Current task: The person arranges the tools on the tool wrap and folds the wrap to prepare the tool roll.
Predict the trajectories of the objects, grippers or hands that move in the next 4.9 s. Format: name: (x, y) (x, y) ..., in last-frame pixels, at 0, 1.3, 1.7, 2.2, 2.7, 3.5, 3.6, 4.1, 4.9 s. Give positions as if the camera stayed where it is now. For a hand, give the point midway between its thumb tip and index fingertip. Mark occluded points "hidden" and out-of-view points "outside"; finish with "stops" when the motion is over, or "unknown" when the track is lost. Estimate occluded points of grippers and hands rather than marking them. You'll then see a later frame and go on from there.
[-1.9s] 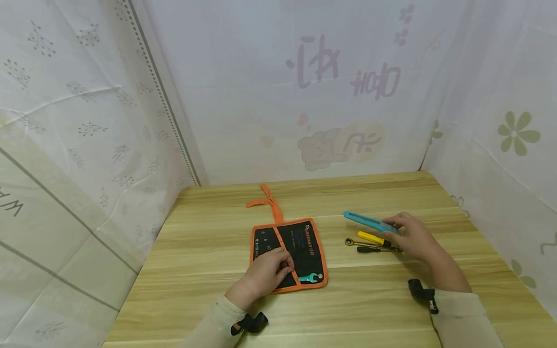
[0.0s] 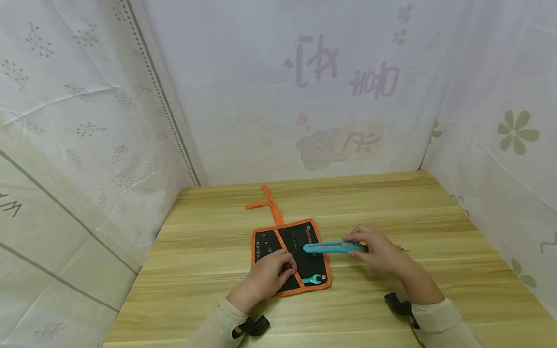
blue utility knife: (335, 247) (326, 261) (321, 264) (318, 265) (317, 266) (315, 267) (315, 267) (312, 268) (307, 269)
right hand: (340, 250) (328, 260) (321, 265) (318, 267) (323, 268) (326, 269) (325, 269) (318, 269) (306, 272)

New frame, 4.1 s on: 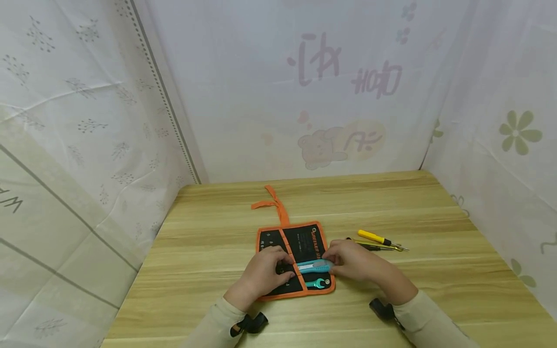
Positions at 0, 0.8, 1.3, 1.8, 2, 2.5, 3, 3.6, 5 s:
left hand: (287, 272) (287, 272) (287, 271) (288, 272) (288, 272) (288, 272) (285, 265) (284, 261) (284, 260)
right hand: (319, 268) (306, 271) (304, 270) (304, 271) (303, 271) (304, 270) (306, 270) (322, 259) (369, 232)

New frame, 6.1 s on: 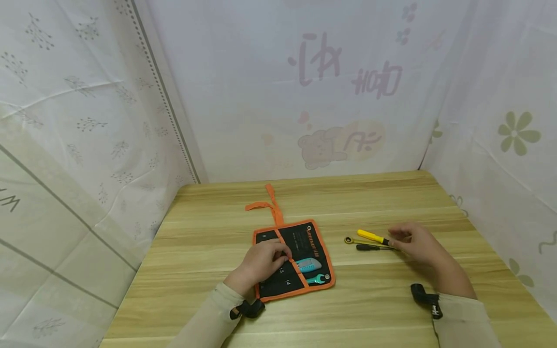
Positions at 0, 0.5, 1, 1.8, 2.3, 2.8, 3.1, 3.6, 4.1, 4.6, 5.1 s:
yellow-handled screwdriver: (382, 240) (382, 240) (382, 240) (382, 240) (382, 237) (383, 236) (381, 235) (374, 235) (369, 237) (360, 238) (349, 239)
right hand: (383, 237) (385, 240) (384, 243) (382, 246) (383, 243) (384, 242) (382, 240) (376, 239) (370, 241) (362, 241) (351, 243)

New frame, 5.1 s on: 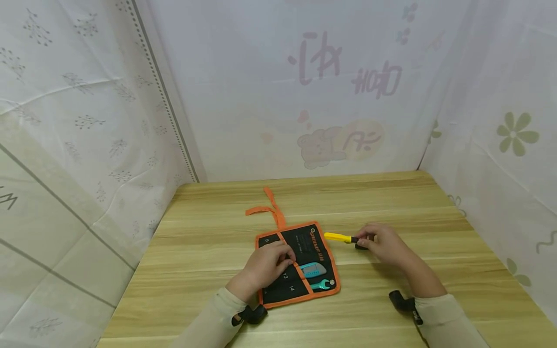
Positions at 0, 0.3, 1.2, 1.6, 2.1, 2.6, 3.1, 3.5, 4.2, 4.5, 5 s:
yellow-handled screwdriver: (351, 239) (345, 241) (327, 247) (323, 251) (321, 254) (317, 257) (316, 259) (313, 260) (307, 266) stops
right hand: (351, 243) (343, 244) (326, 248) (321, 252) (319, 255) (315, 257) (314, 260) (312, 262) (307, 269) (316, 268) (320, 268)

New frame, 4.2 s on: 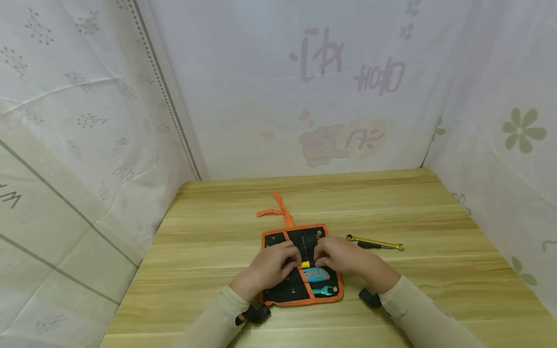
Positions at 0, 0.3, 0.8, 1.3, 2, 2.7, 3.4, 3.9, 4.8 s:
left hand: (293, 267) (293, 267) (284, 267) (280, 269) stops
right hand: (309, 268) (318, 266) (322, 266) (324, 266) (313, 269) (308, 270) (302, 270) (302, 271) (312, 267)

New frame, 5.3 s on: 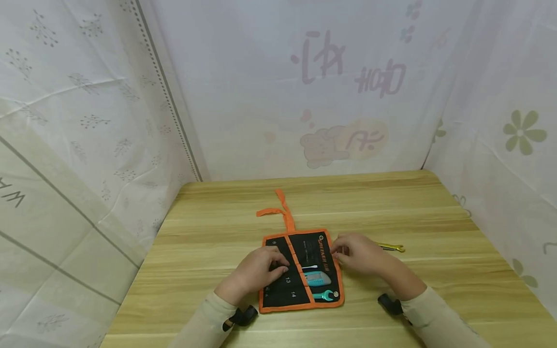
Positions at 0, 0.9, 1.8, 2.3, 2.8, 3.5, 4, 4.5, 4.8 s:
gold wrench: (386, 246) (386, 246) (374, 242) (375, 242) (375, 242) (376, 240) stops
left hand: (282, 271) (285, 264) stops
right hand: (326, 257) (359, 246) (373, 247) (376, 249) (378, 249) (379, 246) (378, 242) stops

